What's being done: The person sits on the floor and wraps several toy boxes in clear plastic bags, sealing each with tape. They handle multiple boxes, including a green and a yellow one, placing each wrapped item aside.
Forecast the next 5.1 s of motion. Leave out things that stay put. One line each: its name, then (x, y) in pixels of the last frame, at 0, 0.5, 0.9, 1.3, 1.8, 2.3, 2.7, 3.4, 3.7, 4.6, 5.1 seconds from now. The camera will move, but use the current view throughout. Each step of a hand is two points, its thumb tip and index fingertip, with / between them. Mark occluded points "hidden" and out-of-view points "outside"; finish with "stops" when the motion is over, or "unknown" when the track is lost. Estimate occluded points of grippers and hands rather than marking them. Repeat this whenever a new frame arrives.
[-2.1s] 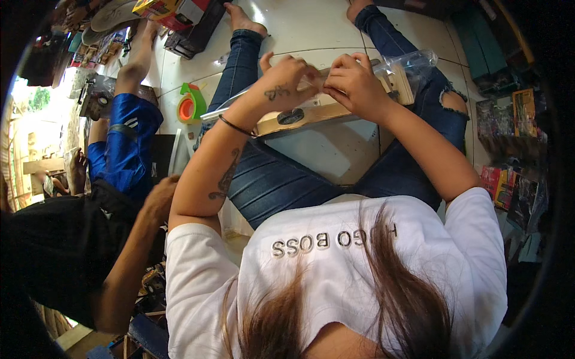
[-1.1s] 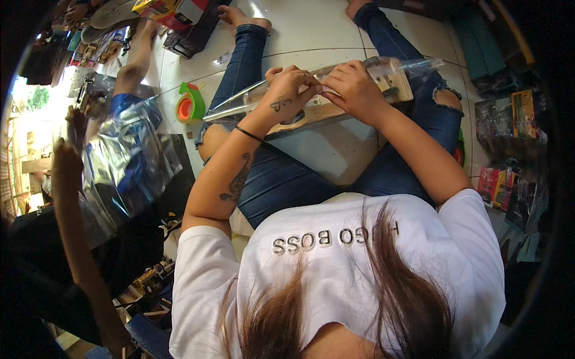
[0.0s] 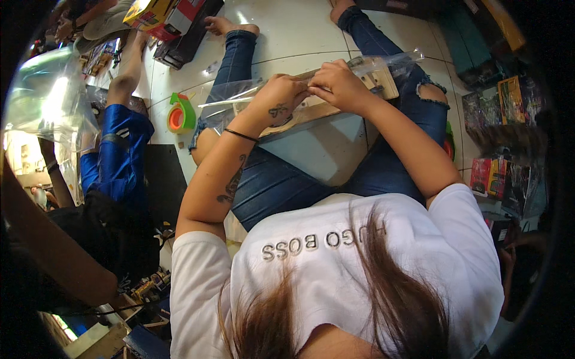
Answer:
green wooden toy bus in a clear plastic bag: (319, 97) (319, 95) (314, 102) (316, 100) (311, 89) (307, 88) (304, 91) (306, 96) (309, 91) (307, 89) (304, 90)
green and orange tape dispenser: (448, 144) (448, 144) (448, 144) (450, 139) (451, 136) (303, 40) (302, 43) (317, 103) (356, 179) outside (444, 45)
left hand: (306, 96)/(306, 94) (306, 94)/(303, 95) (317, 93)/(311, 85) (317, 87)/(308, 90) (316, 75)/(306, 80) (315, 77)/(310, 81) (315, 79)/(314, 82) (319, 85)/(317, 87) (317, 74)/(312, 79) (318, 75)/(313, 80) (362, 18)/outside
right hand: (311, 93)/(313, 90) (417, 49)/(413, 33) (324, 94)/(328, 91) (446, 95)/(459, 83) (444, 142)/(453, 145) (326, 18)/(318, 3) (301, 30)/(306, 27) (357, 83)/(351, 61) (375, 171)/(372, 153) outside (491, 25)/(469, 14)

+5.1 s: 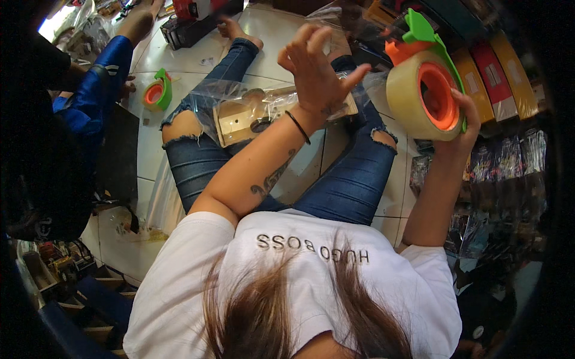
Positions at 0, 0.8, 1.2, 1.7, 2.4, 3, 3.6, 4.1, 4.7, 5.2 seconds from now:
green wooden toy bus in a clear plastic bag: (283, 109) (283, 109) (283, 109) (283, 109) (283, 109) (292, 111) (286, 113) (280, 112) (295, 113) (292, 116)
green and orange tape dispenser: (426, 88) (364, 138) (352, 126) (359, 126) (348, 134) (393, 161) hidden hidden (405, 146) (405, 146)
left hand: (366, 68)/(328, 27) (249, 2)/(242, 2) (335, 169)/(355, 99) (339, 168)/(380, 89) (317, 174)/(369, 109) (296, 107)/(284, 92) (244, 123)/(244, 89) (256, 93)/(257, 67) (291, 93)/(288, 96) (289, 104)/(288, 95)
right hand: (458, 95)/(444, 86) (384, 143)/(368, 133) (362, 143)/(350, 122) (359, 139)/(356, 112) (354, 149)/(349, 123) (394, 164)/(398, 167) (302, 104)/(307, 100) (306, 101)/(310, 100) (405, 81)/(406, 76) (298, 98)/(300, 98)

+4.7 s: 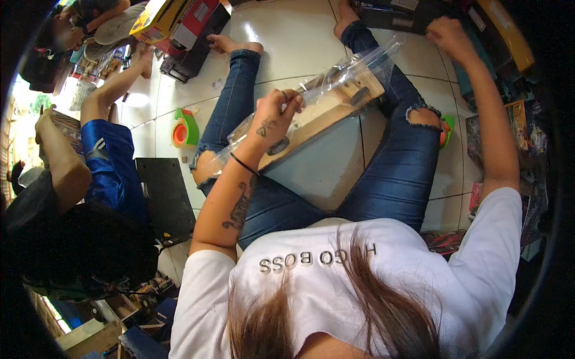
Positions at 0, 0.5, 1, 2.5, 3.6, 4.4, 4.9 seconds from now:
green wooden toy bus in a clear plastic bag: (313, 117) (313, 121) (311, 120) (304, 123) (308, 124) (294, 124) (288, 127)
green and orange tape dispenser: (445, 131) (445, 131) (445, 131) (445, 131) (445, 128) (445, 56) (300, 75)
left hand: (298, 99)/(298, 102) (303, 109)/(299, 98) (302, 101)/(299, 99) (243, 166)/(236, 162) (306, 103)/(304, 109) (313, 105)/(311, 108) (315, 109)/(315, 109)
right hand: (427, 34)/(426, 27) (309, 100)/(313, 98) (313, 103)/(313, 97) (314, 105)/(318, 100) (441, 137)/(448, 147) (451, 64)/(457, 46) (301, 54)/(306, 47)

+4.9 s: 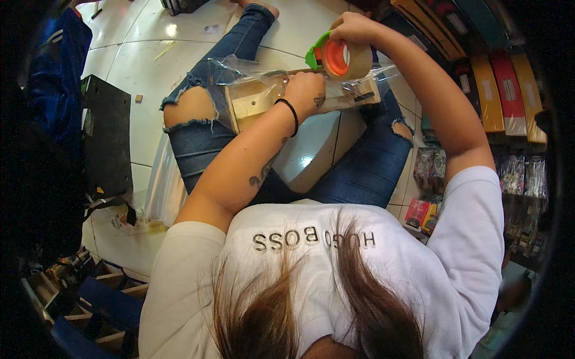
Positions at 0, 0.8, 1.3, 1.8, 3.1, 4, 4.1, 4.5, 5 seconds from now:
green wooden toy bus in a clear plastic bag: (302, 95) (304, 94) (305, 92) (311, 96) (366, 126) (368, 120) (364, 120) (381, 141) (367, 115)
green and orange tape dispenser: (340, 56) (351, 141) (336, 155) hidden (416, 162) stops
left hand: (317, 90)/(314, 91) (316, 85)/(311, 87) (309, 83)/(305, 85) (335, 78)/(319, 78) (343, 69)/(315, 30) (416, 42)/(409, 10) (408, 127)/(443, 52) (365, 189)/(405, 155) (407, 37)/(399, 26)
right hand: (332, 39)/(333, 36) (361, 146)/(366, 119) (344, 153)/(345, 135) (408, 146)/(420, 150) (404, 37)/(396, 6) (383, 51)/(364, 41) (383, 45)/(364, 40) (427, 28)/(397, 26) (384, 53)/(366, 34)

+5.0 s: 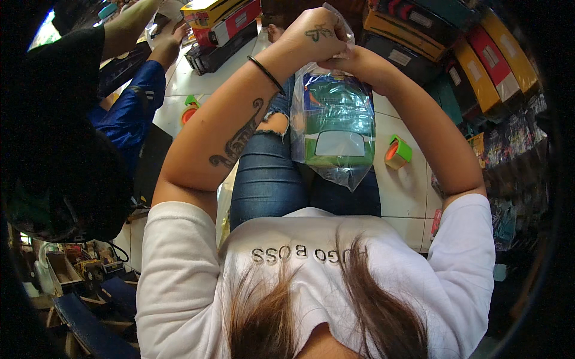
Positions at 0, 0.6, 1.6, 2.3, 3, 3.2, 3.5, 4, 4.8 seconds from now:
green wooden toy bus in a clear plastic bag: (338, 121) (341, 128) (339, 119) (336, 132) (334, 127) (330, 123) (339, 129) (310, 86) (325, 114)
green and orange tape dispenser: (398, 153) (398, 153) (401, 152) (301, 91) (409, 126) (391, 145) (374, 145) (374, 144) (378, 139)
left hand: (342, 50)/(337, 45) (339, 140)/(365, 107) (337, 147)/(350, 114) (339, 150)/(352, 117) (327, 157)/(345, 128) (325, 162)/(324, 124) (304, 175)/(308, 99) (348, 41)/(315, 42) (308, 112)/(284, 85)
right hand: (325, 68)/(319, 60) (340, 89)/(328, 77) (402, 145)/(414, 141) (336, 105)/(291, 91) (431, 139)/(411, 123) (401, 149)/(389, 141) (376, 144)/(377, 134) (395, 119)/(387, 108) (335, 36)/(326, 16)

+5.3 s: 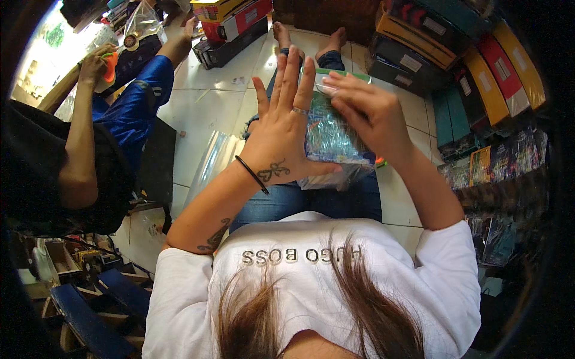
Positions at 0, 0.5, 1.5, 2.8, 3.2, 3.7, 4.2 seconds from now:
green wooden toy bus in a clear plastic bag: (334, 127) (339, 129) (336, 138) (351, 141) (321, 138) (327, 124) (264, 124)
green and orange tape dispenser: (380, 162) (381, 151) (289, 123) (384, 156) (391, 152) stops
left hand: (331, 163)/(310, 58) (347, 175)/(349, 118) (341, 166)/(350, 124) (308, 194)/(305, 103) (275, 80)/(304, 90) (302, 96)/(286, 73) (337, 184)/(329, 137)
right hand: (333, 110)/(328, 91) (378, 143)/(393, 128) (329, 97)/(288, 92) (385, 151)/(393, 138) (380, 82)/(350, 71) (350, 77)/(321, 78) (275, 76)/(274, 86)

